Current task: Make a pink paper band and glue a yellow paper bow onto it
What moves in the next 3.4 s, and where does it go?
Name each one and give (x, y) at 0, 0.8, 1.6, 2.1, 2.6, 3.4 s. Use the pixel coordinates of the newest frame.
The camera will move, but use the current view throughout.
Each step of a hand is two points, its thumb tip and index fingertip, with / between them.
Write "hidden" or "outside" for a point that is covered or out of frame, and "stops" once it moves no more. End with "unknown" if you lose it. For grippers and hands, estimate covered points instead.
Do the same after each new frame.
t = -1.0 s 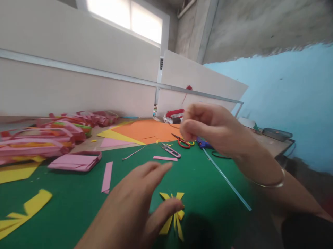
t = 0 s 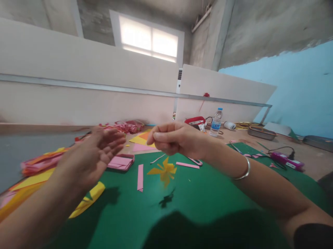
yellow paper bow: (165, 172) (146, 169) (152, 200) (152, 204) stops
left hand: (115, 130)/(124, 134) (154, 171)/(155, 173) (152, 206)/(150, 202) (131, 146)/(138, 148) (121, 150)/(121, 148) (119, 143)/(120, 151)
right hand: (152, 137)/(151, 146) (157, 165)/(153, 156) unknown

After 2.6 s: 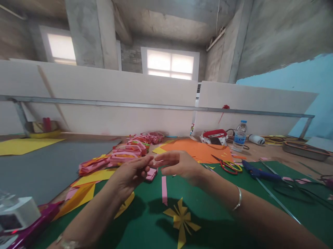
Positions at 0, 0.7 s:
left hand: (152, 160)/(152, 159) (153, 153)/(152, 161)
right hand: (161, 176)/(155, 160) (167, 169)/(158, 155)

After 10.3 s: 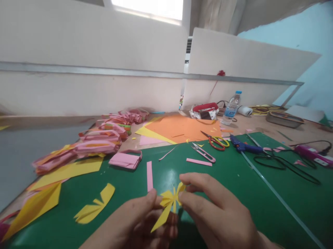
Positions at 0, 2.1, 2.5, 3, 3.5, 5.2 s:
yellow paper bow: (173, 199) (149, 196) (149, 191) (147, 192) (148, 184) (149, 186)
left hand: (164, 191)/(171, 208) (158, 193)/(153, 203) (152, 187)/(148, 195) (154, 183)/(147, 196) (150, 177)/(144, 191) (154, 179)/(144, 193)
right hand: (189, 203)/(179, 193) (156, 194)/(151, 202) (155, 191)/(151, 200) (154, 193)/(148, 202) (164, 185)/(156, 183) (206, 156)/(204, 157)

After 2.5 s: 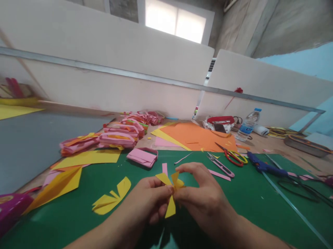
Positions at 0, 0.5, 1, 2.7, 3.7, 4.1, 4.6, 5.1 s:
yellow paper bow: (172, 190) (171, 191) (170, 182) (171, 186) (173, 189) (173, 190) stops
pink thread snips: (221, 165) (221, 165) (221, 165) (219, 162) (194, 187) (190, 188) stops
left hand: (174, 187)/(170, 194) (177, 183)/(169, 196) (175, 175)/(165, 189) (176, 179)/(165, 192) unknown
right hand: (182, 191)/(175, 200) (180, 193)/(172, 202) (192, 186)/(185, 182) (224, 168)/(221, 169) (191, 190)/(187, 169) (186, 193)/(185, 174) (188, 191)/(188, 176) (186, 192)/(188, 180)

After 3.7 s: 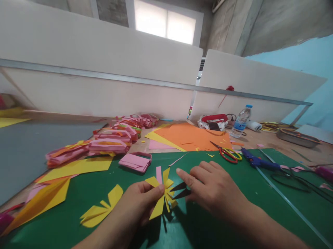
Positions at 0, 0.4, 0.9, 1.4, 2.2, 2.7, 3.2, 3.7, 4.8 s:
yellow paper bow: (165, 193) (166, 195) (166, 195) (167, 196) (166, 196) (167, 196) (167, 197) (166, 192) (170, 206)
pink thread snips: (184, 190) (181, 191) (182, 190) (181, 191) (180, 192) (181, 193) (182, 193) (219, 178) (219, 178)
right hand: (184, 193)/(179, 171) (179, 196)/(178, 177) (181, 194)/(181, 179) (179, 196)/(181, 183) (178, 198)/(184, 190) (178, 198)/(184, 189) (181, 193)/(187, 190) (178, 205)/(176, 190) (176, 198)/(177, 202)

